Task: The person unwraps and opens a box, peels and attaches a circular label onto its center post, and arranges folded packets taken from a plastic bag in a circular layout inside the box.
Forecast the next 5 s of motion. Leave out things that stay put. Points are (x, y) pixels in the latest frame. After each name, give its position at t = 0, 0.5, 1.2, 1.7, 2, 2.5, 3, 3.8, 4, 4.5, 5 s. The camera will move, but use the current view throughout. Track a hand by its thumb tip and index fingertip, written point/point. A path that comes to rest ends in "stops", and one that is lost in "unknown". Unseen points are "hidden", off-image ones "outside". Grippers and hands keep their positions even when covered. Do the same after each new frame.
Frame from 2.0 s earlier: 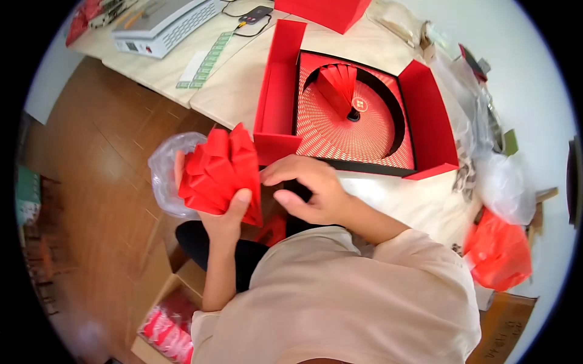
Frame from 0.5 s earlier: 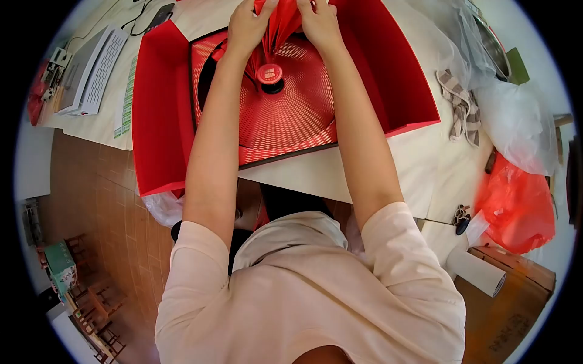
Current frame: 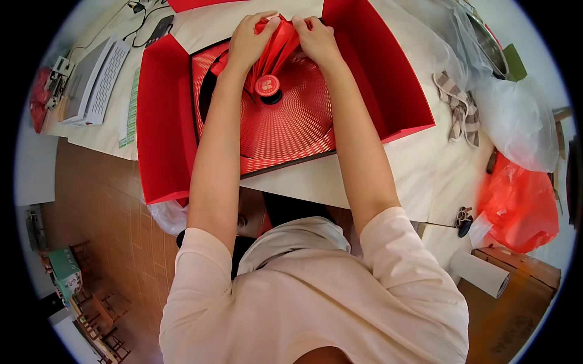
bunch of folded red packets: (277, 44) (276, 53) (267, 53) (272, 49) (270, 50) (242, 62) (232, 67) hidden hidden hidden hidden
left hand: (275, 18)/(271, 15) (276, 29)/(267, 31) (256, 76)/(229, 57) (275, 69)/(253, 48) (264, 60)/(245, 43) (243, 81)/(209, 77) (267, 81)/(225, 86) (151, 236)/(151, 232) (152, 216)/(155, 211) (164, 226)/(167, 226) (159, 224)/(165, 225)
right hand: (295, 18)/(300, 22) (284, 30)/(303, 29) (289, 29)/(302, 25) (292, 40)/(296, 36) (288, 39)/(290, 31) (252, 51)/(249, 32) (233, 31)/(234, 15) (184, 187)/(182, 184) (200, 202)/(200, 200) (191, 211)/(193, 204) (172, 219)/(173, 214)

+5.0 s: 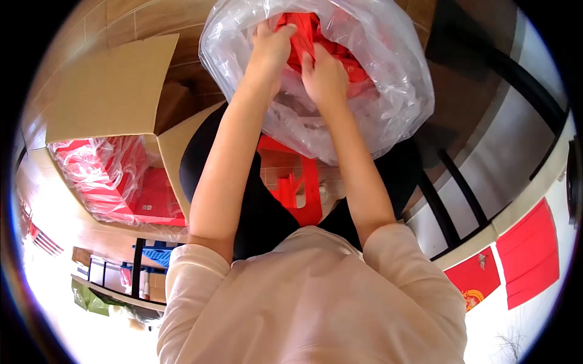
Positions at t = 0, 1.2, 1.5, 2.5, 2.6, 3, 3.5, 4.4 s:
bunch of folded red packets: (301, 38) (289, 34) (281, 23) (299, 47) (303, 51) (279, 29) (291, 32) (381, 333)
left hand: (290, 23)/(270, 17) (298, 26)/(267, 36) (297, 14)/(262, 22) (287, 27)/(274, 41) (295, 32)/(285, 48) (299, 22)/(253, 28) (277, 15)/(280, 27) (375, 339)/(395, 323)
right hand: (302, 56)/(310, 49) (304, 76)/(302, 63) (339, 29)/(337, 27) (324, 76)/(330, 77) (320, 84)/(324, 84) (339, 44)/(323, 58) (329, 24)/(337, 19) (386, 341)/(404, 330)

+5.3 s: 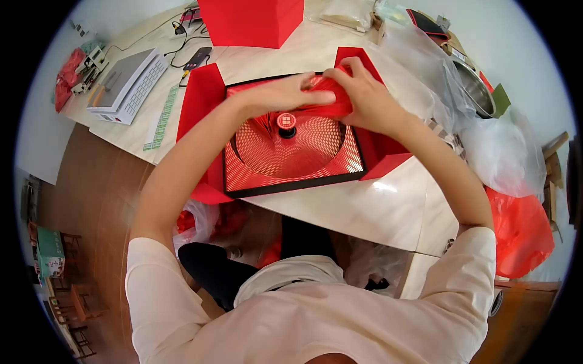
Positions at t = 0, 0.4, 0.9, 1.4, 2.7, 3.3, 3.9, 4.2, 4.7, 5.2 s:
bunch of folded red packets: (326, 98) (308, 99) (298, 102) (304, 110) (319, 106) (306, 102) (297, 102) (293, 101) (139, 221) hidden
left hand: (327, 98)/(317, 78) (277, 138)/(274, 89) (283, 136)/(277, 94) (295, 126)/(298, 97) (312, 126)/(311, 91) (212, 110)/(212, 80) (186, 149)/(186, 130) (162, 176)/(163, 161) (140, 286)/(135, 280) (146, 240)/(146, 238)
right hand: (342, 114)/(327, 75) (339, 114)/(322, 82) (316, 126)/(301, 81) (321, 132)/(303, 87) (335, 136)/(332, 86) (322, 128)/(316, 96) (318, 122)/(304, 98) (317, 126)/(297, 97) (174, 268)/(171, 268) (190, 216)/(182, 203)

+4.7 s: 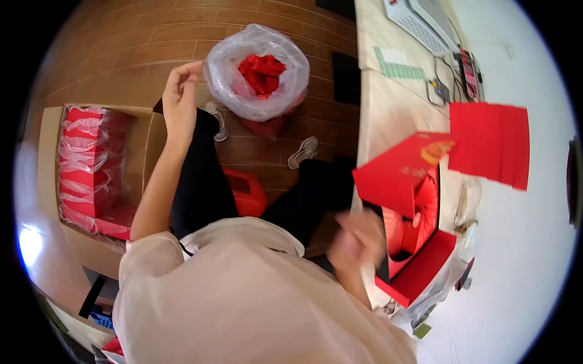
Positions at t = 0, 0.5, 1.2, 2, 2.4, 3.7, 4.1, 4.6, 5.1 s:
bunch of folded red packets: hidden hidden (258, 76) (251, 56) (255, 55) (218, 54) (253, 61) (214, 46) (224, 46)
left hand: (195, 77)/(203, 65) (232, 40)/(234, 38) (234, 52)/(236, 54) (243, 46)/(260, 52) (263, 54)/(257, 52) (231, 46)/(211, 57) (258, 54)/(251, 60) (224, 40)/(203, 51) (230, 38)/(216, 51)
right hand: (344, 224)/(346, 225) (263, 82)/(276, 69) (265, 72)/(264, 71) (295, 50)/(295, 49) (264, 63)/(263, 58) (251, 70)/(255, 62) (266, 45)/(261, 51) (267, 78)/(276, 65) (254, 73)/(262, 62)

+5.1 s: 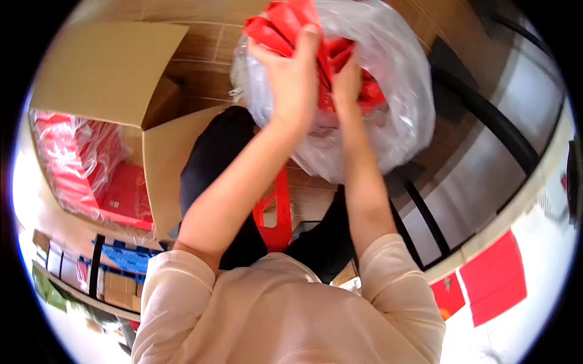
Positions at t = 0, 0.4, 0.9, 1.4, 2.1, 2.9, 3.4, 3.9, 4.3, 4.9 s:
bunch of folded red packets: (287, 35) (377, 130) (336, 330) (291, 330) (366, 349) (383, 316) (379, 316) stops
left hand: (310, 30)/(264, 30) (395, 161)/(377, 111) (332, 339)/(344, 310) (279, 337)/(300, 322) (369, 345)/(388, 345) (384, 308)/(399, 316) (369, 310)/(386, 319) (374, 309)/(387, 320) (373, 307)/(387, 318) (397, 321)/(419, 317)
right hand: (330, 66)/(351, 49) (362, 259)/(386, 273) (326, 328)/(323, 341) (287, 331)/(305, 337) (357, 345)/(370, 352) (371, 311)/(388, 320) (369, 320)/(377, 320) (369, 323)/(371, 325) (365, 326)/(368, 325) (399, 309)/(406, 306)

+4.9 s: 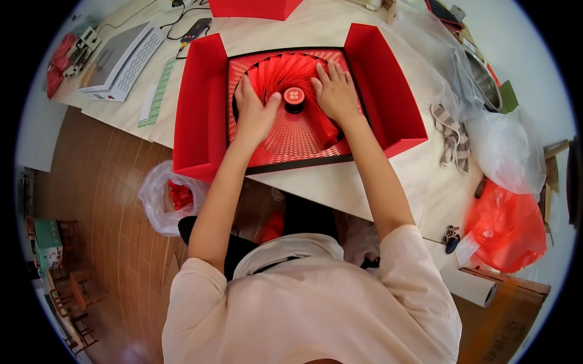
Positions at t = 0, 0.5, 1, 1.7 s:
right hand: (314, 80)/(321, 64) (330, 69)/(334, 61) (334, 114)/(327, 106) (178, 230)/(173, 229)

